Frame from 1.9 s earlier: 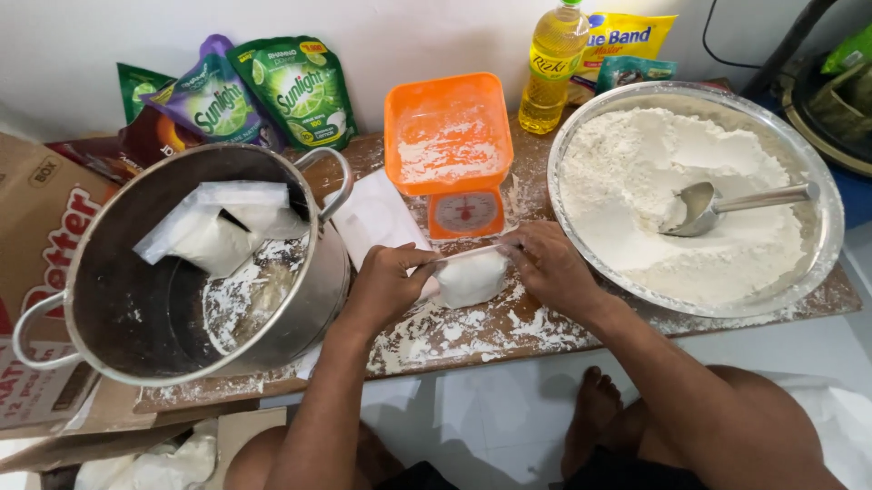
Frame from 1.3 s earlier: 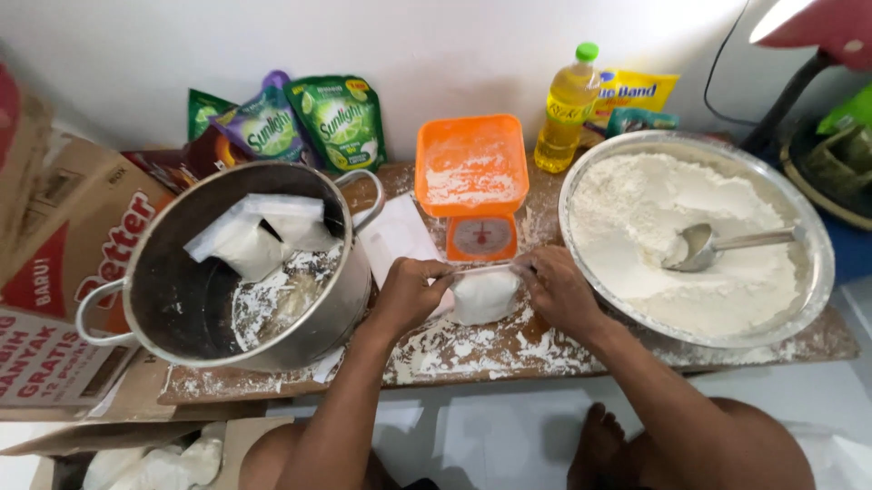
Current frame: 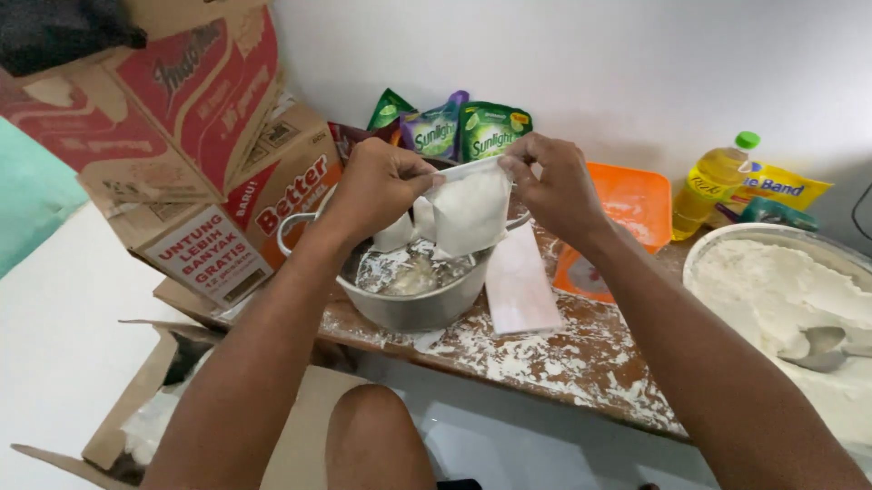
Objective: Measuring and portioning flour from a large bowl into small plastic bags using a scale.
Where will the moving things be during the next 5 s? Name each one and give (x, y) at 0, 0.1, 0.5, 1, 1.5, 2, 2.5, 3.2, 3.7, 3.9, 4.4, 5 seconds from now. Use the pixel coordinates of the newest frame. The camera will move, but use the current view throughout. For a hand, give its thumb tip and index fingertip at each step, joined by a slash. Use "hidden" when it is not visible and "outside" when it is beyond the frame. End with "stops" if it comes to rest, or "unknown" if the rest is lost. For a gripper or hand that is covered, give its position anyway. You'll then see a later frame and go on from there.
small plastic bag filled with flour: (470, 208) (449, 207) (429, 217) (446, 230) (455, 244) (453, 242) (459, 242) (472, 240) stops
left hand: (427, 180)/(439, 181) (408, 180)/(417, 178) (384, 188)/(391, 207) (420, 194)/(420, 209) (452, 200)/(451, 210) (455, 202)/(457, 210) (455, 204)/(458, 207) (579, 295)/(575, 280) (576, 375)/(573, 368) (555, 349)/(555, 341) (513, 316)/(514, 301) (514, 318)/(505, 291)
right hand: (505, 159)/(505, 163) (481, 161)/(481, 161) (450, 191)/(453, 193) (468, 220)/(472, 220) (470, 225)/(470, 228) (472, 228)/(472, 231) (472, 218)/(473, 219) (609, 280)/(619, 285) (611, 365)/(613, 363) (586, 354)/(583, 349) (524, 313)/(521, 305) (523, 299)/(521, 282)

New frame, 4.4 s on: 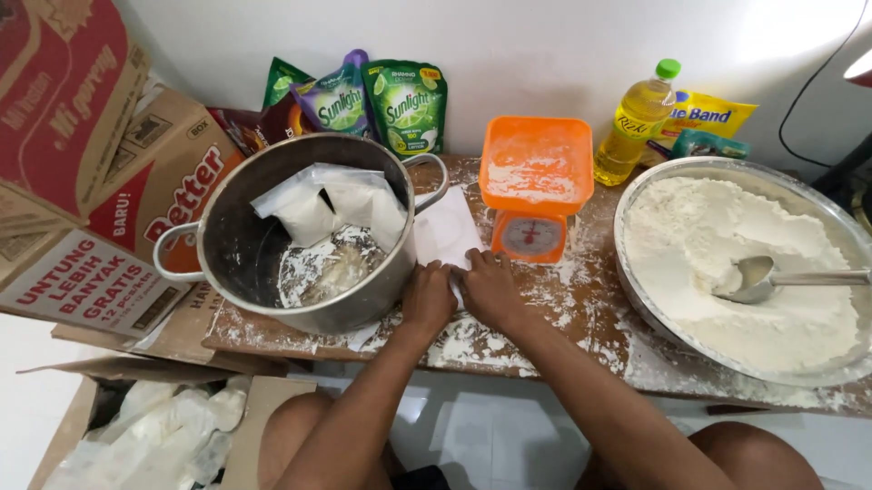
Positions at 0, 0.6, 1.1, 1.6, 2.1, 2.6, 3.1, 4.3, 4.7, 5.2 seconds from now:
empty clear plastic bag: hidden hidden hidden hidden hidden hidden hidden (466, 279) (479, 272) (548, 281)
left hand: (450, 289)/(450, 273) (452, 291)/(440, 263) (456, 295)/(443, 259) (461, 297)/(447, 273) (457, 289)/(441, 255) (462, 293)/(440, 249) (459, 291)/(440, 251) (455, 281)/(457, 273) (466, 263)/(459, 234) (537, 291)/(536, 253)
right hand: (460, 284)/(457, 277) (457, 270)/(455, 252) (453, 264)/(456, 261) (454, 276)/(455, 255) (451, 261)/(456, 258) (452, 271)/(458, 258) (447, 262)/(453, 261) (460, 295)/(462, 281) (487, 277)/(490, 279) (568, 288)/(578, 284)

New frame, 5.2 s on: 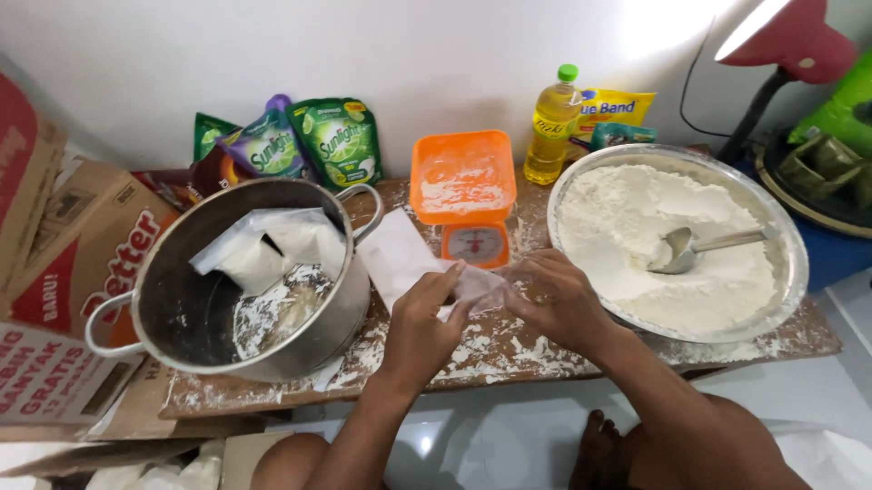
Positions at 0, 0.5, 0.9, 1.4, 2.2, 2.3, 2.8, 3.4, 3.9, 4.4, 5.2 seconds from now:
empty clear plastic bag: (480, 287) (497, 304) (491, 288) (500, 292) (493, 298) (490, 298) (488, 298) (490, 297) (487, 292) (493, 287) (487, 293)
left hand: (472, 298)/(463, 263) (456, 263)/(464, 272) (447, 263)/(455, 269) (487, 303)/(488, 301) (475, 295)/(467, 293) (473, 291)/(469, 291) (492, 292)/(477, 296) (474, 290)/(474, 307) (475, 307)/(447, 262) (480, 299)/(463, 262) (453, 298)/(451, 273)
right hand: (500, 290)/(507, 285) (536, 266)/(534, 258) (528, 268)/(523, 271) (535, 255)/(529, 268) (504, 306)/(500, 305) (504, 304)/(499, 303) (507, 283)/(510, 307) (503, 289)/(500, 298) (501, 282)/(504, 305) (512, 274)/(507, 293) (504, 283)/(515, 286)

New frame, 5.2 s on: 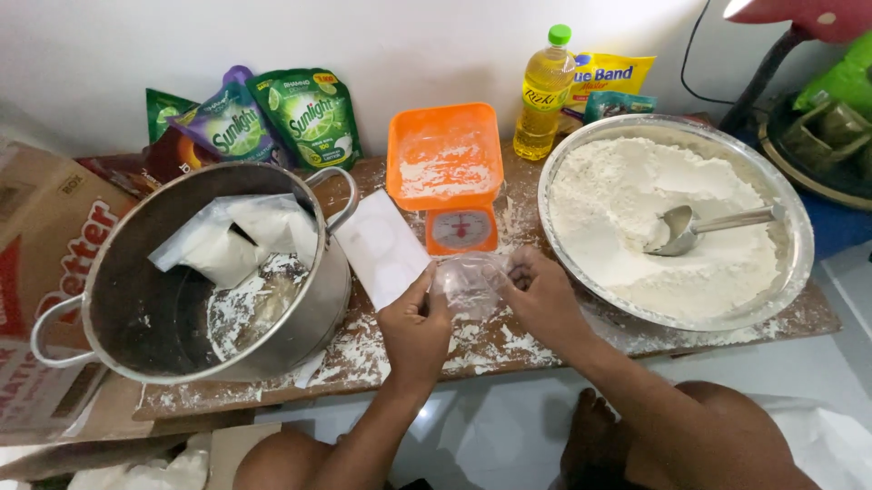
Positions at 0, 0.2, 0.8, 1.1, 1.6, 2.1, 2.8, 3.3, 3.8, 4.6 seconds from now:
left hand: (435, 289)/(433, 262) (447, 286)/(450, 278) (430, 274)/(426, 266) (434, 273)/(431, 269) (450, 290)/(445, 304) (477, 302)/(453, 275) (445, 285)/(439, 291) (427, 286)/(430, 293) (427, 305)/(431, 295) (431, 282)/(434, 283)
right hand: (490, 272)/(502, 274) (466, 308)/(504, 241) (502, 283)/(500, 268) (496, 285)/(493, 281) (504, 273)/(491, 282) (510, 266)/(503, 276) (489, 289)/(497, 279) (504, 282)/(501, 282) (498, 282)/(502, 281) (500, 270)/(493, 273)

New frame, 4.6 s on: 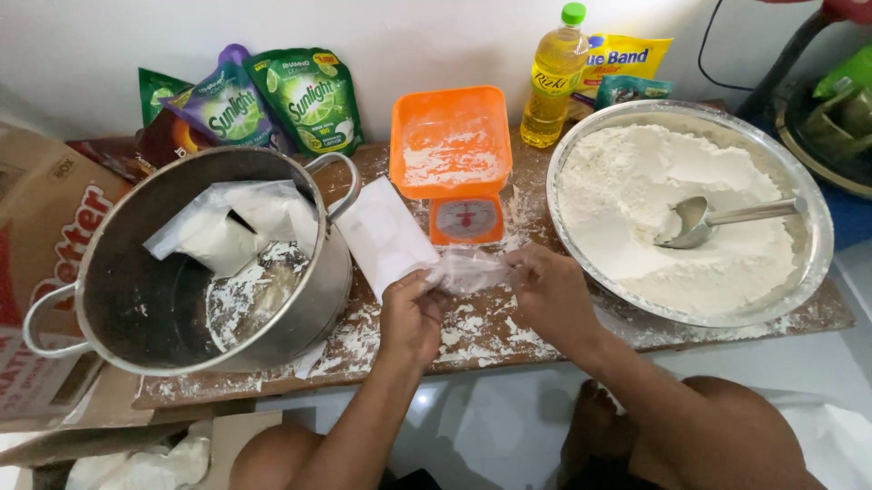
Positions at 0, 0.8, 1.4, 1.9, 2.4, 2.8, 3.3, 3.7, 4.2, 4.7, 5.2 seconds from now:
empty clear plastic bag: (474, 269) (481, 278) (471, 275) (473, 268) (473, 275) (473, 281) (472, 299) (474, 306) (475, 306) (471, 286) (472, 293)
left hand: (436, 275)/(438, 276) (454, 288)/(444, 269) (451, 299)/(414, 237) (432, 283)/(425, 242) (430, 290)/(437, 287) (428, 299)/(431, 284) (458, 305)/(444, 313) (461, 311)/(446, 323) (452, 310)/(449, 307) (436, 294)/(435, 294) (447, 290)/(444, 298)
right hand: (507, 263)/(500, 267) (512, 257)/(512, 282) (474, 306)/(481, 249) (521, 267)/(514, 246) (518, 289)/(511, 273) (517, 290)/(503, 268) (491, 287)/(490, 294) (505, 314)/(481, 287) (497, 303)/(489, 298) (504, 276)/(505, 282) (488, 285)/(492, 285)

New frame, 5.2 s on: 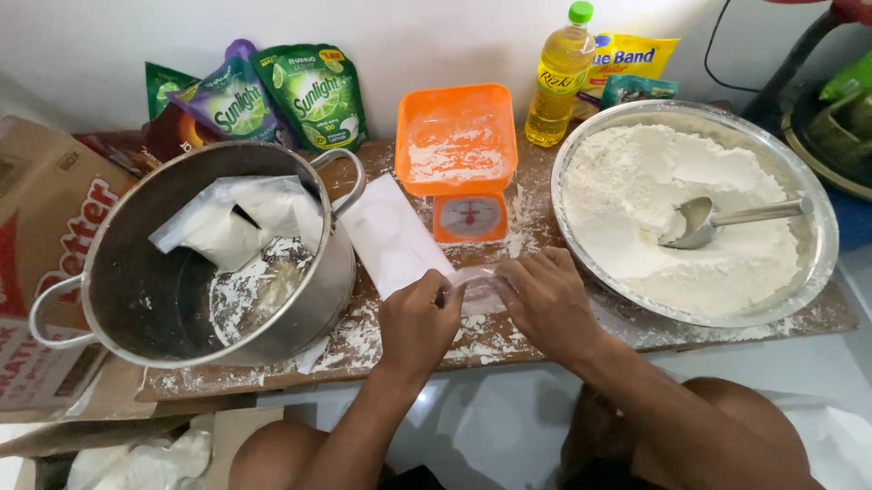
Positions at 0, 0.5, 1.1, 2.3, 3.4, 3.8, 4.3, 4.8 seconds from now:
left hand: (452, 286)/(449, 293) (468, 299)/(468, 293) (471, 309)/(477, 299) (458, 279)/(457, 279) (440, 302)/(469, 266) (446, 305)/(464, 291) (444, 299)/(447, 305) (444, 312)/(449, 296)
right hand: (493, 281)/(497, 281) (485, 302)/(484, 297) (508, 330)/(502, 301) (507, 275)/(514, 267) (508, 285)/(505, 287) (506, 281)/(499, 282) (515, 321)/(517, 309) (508, 316)/(496, 307)

